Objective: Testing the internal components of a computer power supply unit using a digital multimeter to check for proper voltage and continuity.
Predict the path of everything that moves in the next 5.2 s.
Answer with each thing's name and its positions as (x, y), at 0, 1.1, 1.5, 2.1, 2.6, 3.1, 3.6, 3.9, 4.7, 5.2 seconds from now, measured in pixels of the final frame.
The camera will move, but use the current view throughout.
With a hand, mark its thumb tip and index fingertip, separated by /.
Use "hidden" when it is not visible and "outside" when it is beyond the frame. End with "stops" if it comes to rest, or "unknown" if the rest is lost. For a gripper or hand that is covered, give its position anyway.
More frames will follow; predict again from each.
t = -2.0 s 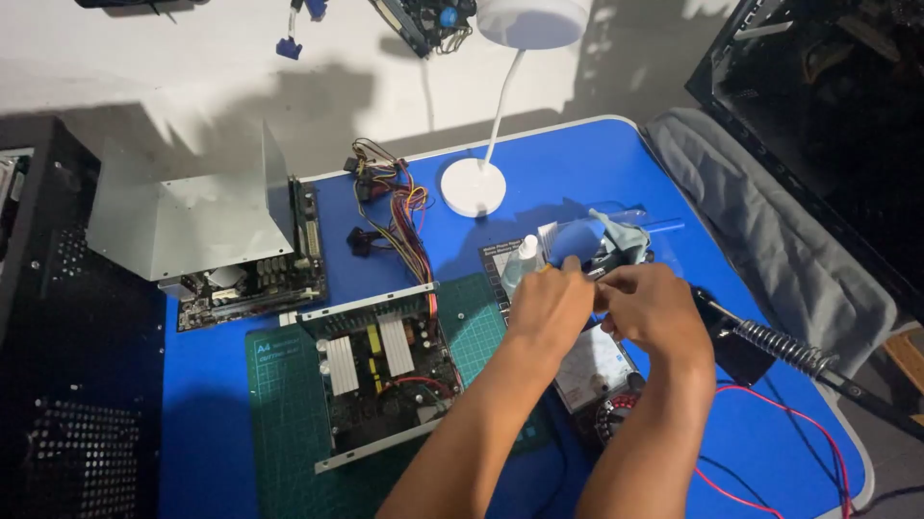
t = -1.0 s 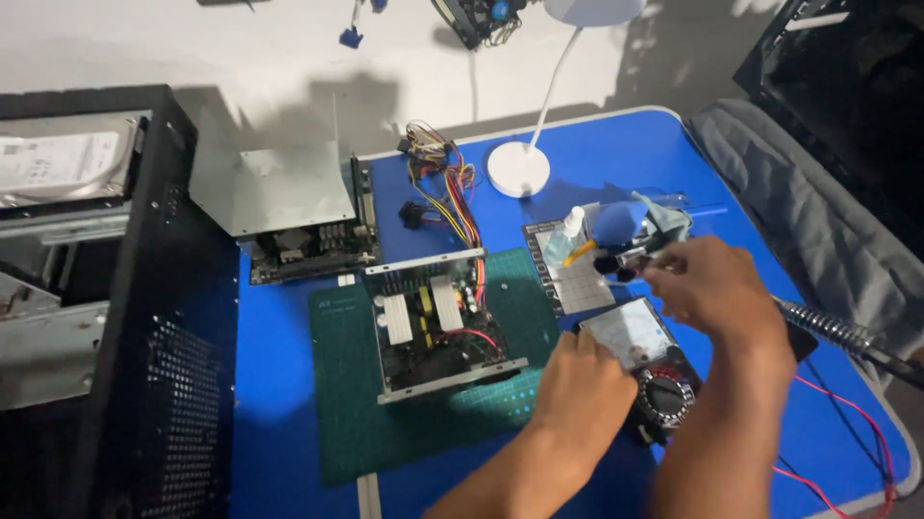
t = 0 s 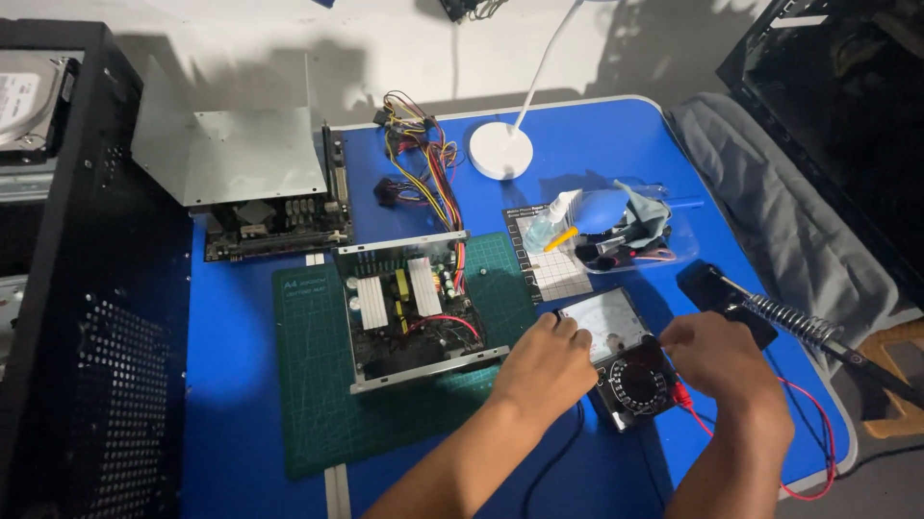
open power supply unit: (413, 310) (413, 310) (413, 310) (413, 310) (413, 310) (413, 310) (413, 310) (413, 310) (413, 312) (420, 331)
red multimeter probe: (644, 317) (641, 309) (644, 299) (578, 263) (534, 236) (484, 191) (493, 250) (503, 229) (470, 222) (473, 232)
black multimeter probe: hidden hidden hidden hidden (358, 257) (308, 281) (317, 290) (323, 278) (343, 297) (354, 318)
left hand: (559, 367)/(560, 377) (592, 337)/(593, 353) (587, 334)/(593, 340) (521, 299)/(539, 297) (373, 266)/(378, 257) (285, 277)/(300, 273) (316, 288)/(325, 283) (316, 276)/(332, 269) (330, 297)/(342, 289) (341, 316)/(356, 310)
right hand: (691, 346)/(658, 343) (665, 342)/(658, 329) (681, 333)/(674, 343) (625, 299)/(602, 264) (564, 273)/(561, 244) (573, 229)/(535, 200) (543, 253)/(539, 241) (549, 235)/(517, 234) (482, 258)/(461, 246) (488, 274)/(466, 260)

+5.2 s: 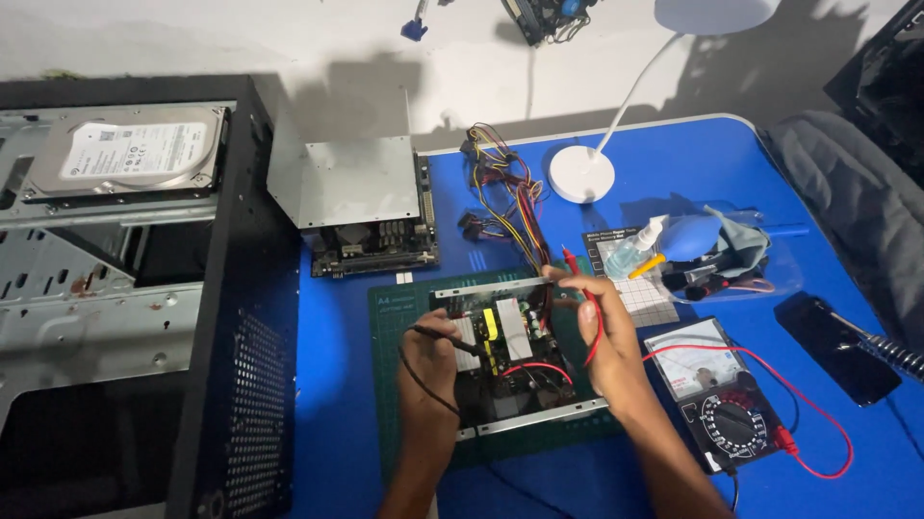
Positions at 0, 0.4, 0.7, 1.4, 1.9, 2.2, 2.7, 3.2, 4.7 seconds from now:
open power supply unit: (510, 355) (512, 360) (508, 344) (501, 334) stops
red multimeter probe: (573, 265) (578, 267) (571, 258) (596, 304) (547, 314) (546, 310) (557, 311) (504, 312) (491, 317)
black multimeter probe: (452, 340) (451, 332) (448, 316) (448, 312) (467, 317) (471, 319) (465, 320) (469, 323) (474, 324)
left hand: (441, 339)/(453, 333) (444, 331)/(456, 327) (438, 315)/(450, 310) (455, 317)/(461, 310) (480, 323)/(485, 313) (478, 329)/(484, 318) (476, 326)/(482, 319) (477, 327)/(488, 318) (474, 322)/(485, 330)
right hand: (585, 306)/(559, 290) (588, 306)/(563, 289) (583, 293)/(556, 277) (642, 284)/(608, 318) (552, 296)/(547, 318) (553, 305)/(542, 316) (586, 288)/(563, 308) (493, 297)/(506, 323) (466, 300)/(495, 328)

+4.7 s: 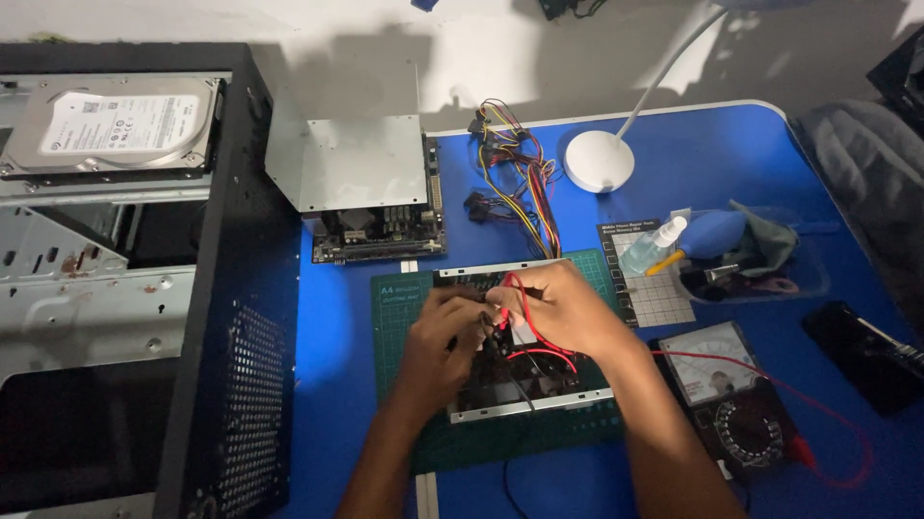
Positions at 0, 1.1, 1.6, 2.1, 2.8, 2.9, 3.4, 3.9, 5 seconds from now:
open power supply unit: (514, 343) (514, 343) (514, 343) (514, 343) (514, 323) (515, 323) (513, 327) (514, 327) (508, 340)
red multimeter probe: (502, 314) (505, 311) (498, 296) (501, 280) (530, 282) (535, 277) (554, 291) (559, 290) (583, 260)
black multimeter probe: (484, 320) (465, 310) (458, 303) (430, 300) (443, 324) (443, 320) (435, 299) (442, 294) (414, 303)
left hand: (483, 318)/(496, 327) (465, 308)/(473, 307) (449, 300)/(463, 300) (417, 290)/(440, 293) (428, 316)/(442, 307) (429, 318)/(442, 313) (432, 300)/(445, 293) (439, 304)/(452, 291) (413, 319)/(427, 312)
right hand: (477, 296)/(507, 326) (489, 285)/(515, 320) (494, 271)/(505, 310) (504, 256)/(498, 288) (549, 263)/(541, 309) (561, 265)/(534, 290) (587, 305)/(552, 295) (592, 301)/(557, 296) (623, 266)/(581, 269)

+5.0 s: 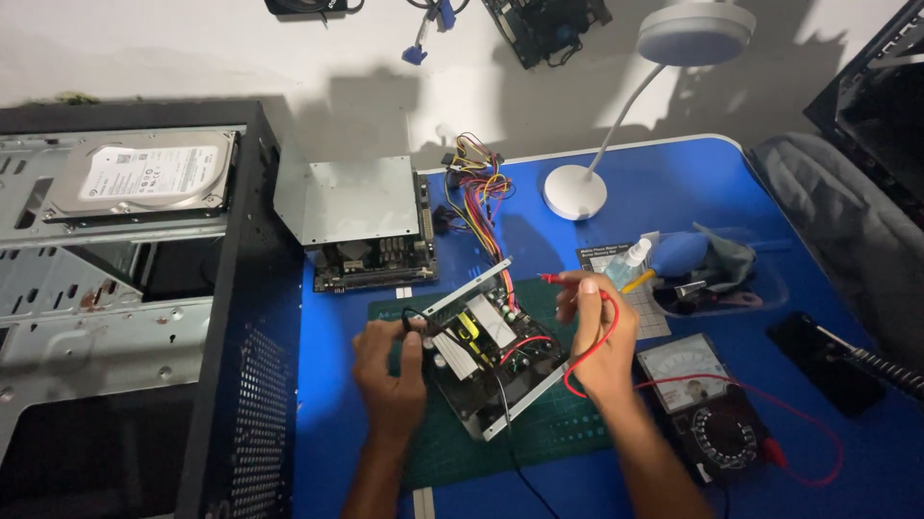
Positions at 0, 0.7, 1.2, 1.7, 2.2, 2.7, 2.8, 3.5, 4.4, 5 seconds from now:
open power supply unit: (491, 349) (501, 363) (503, 361) (511, 361) (531, 367) (549, 373) (551, 375) (544, 379) (537, 371) (531, 358)
red multimeter probe: (557, 278) (570, 265) (565, 284) (546, 270) (562, 276) (565, 286) (564, 286) (552, 288) (539, 274) (523, 266)
black multimeter probe: (409, 323) (418, 349) (441, 291) (447, 313) (470, 324) (487, 347) (488, 350) (479, 362) (492, 287) (486, 266)
left hand: (408, 337)/(420, 330) (417, 365)/(425, 361) (438, 304)/(460, 307) (449, 334)/(468, 331) (469, 347)/(491, 341) (492, 370)/(511, 364) (492, 374)/(514, 366) (482, 389)/(507, 378) (491, 273)/(501, 271) (491, 265)/(499, 258)
right hand: (591, 281)/(557, 287) (603, 259)/(570, 269) (603, 293)/(571, 282) (585, 268)/(550, 272) (605, 270)/(567, 275) (604, 272)/(569, 284) (604, 270)/(568, 284) (588, 270)/(552, 283) (571, 258)/(542, 267) (549, 243)/(527, 264)

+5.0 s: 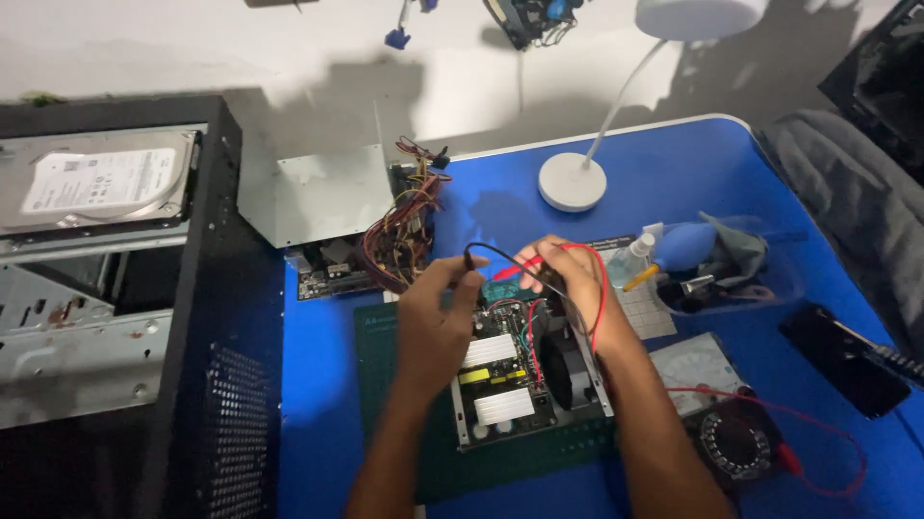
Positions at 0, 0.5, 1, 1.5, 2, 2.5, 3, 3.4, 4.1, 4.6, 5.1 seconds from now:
red multimeter probe: (514, 268) (522, 270) (532, 270) (519, 277) (525, 279) (524, 284) (523, 286) (523, 285) stops
black multimeter probe: (472, 271) (483, 278) (495, 275) (487, 274) (484, 274) (485, 274) (488, 274) stops
left hand: (477, 270)/(486, 262) (487, 275)/(488, 262) (484, 286)/(487, 273) stops
right hand: (541, 243)/(519, 266) (537, 244)/(532, 275) (531, 247)/(539, 288) (531, 265)/(525, 284) (534, 255)/(526, 273) (534, 254)/(524, 274) (529, 255)/(516, 264) (532, 260)/(515, 270) (534, 260)/(522, 277) stops

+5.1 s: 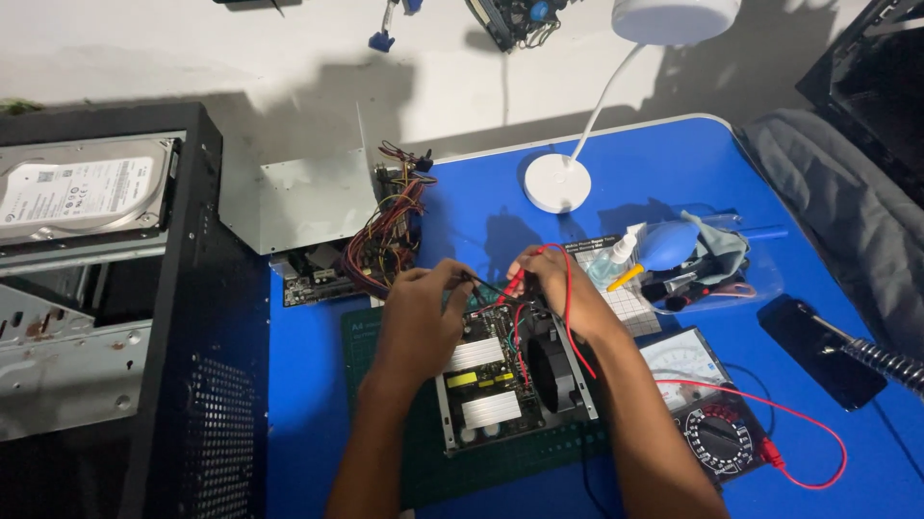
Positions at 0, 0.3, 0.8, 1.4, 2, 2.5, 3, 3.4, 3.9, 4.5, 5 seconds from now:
black multimeter probe: (478, 281) (472, 280) (465, 279) (474, 283) (475, 284) (480, 297) (479, 296) (479, 302) stops
left hand: (464, 289)/(472, 279) (463, 287)/(471, 279) (460, 285)/(465, 277) (467, 289)/(474, 283) (469, 291)/(477, 284) (472, 299)/(483, 287) (471, 300)/(484, 288) (474, 307)/(482, 292) stops
right hand: (514, 261)/(504, 281) (515, 259)/(505, 277) (522, 253)/(508, 278) (507, 267)/(502, 287) (506, 268)/(509, 290) (513, 273)/(514, 295) stops

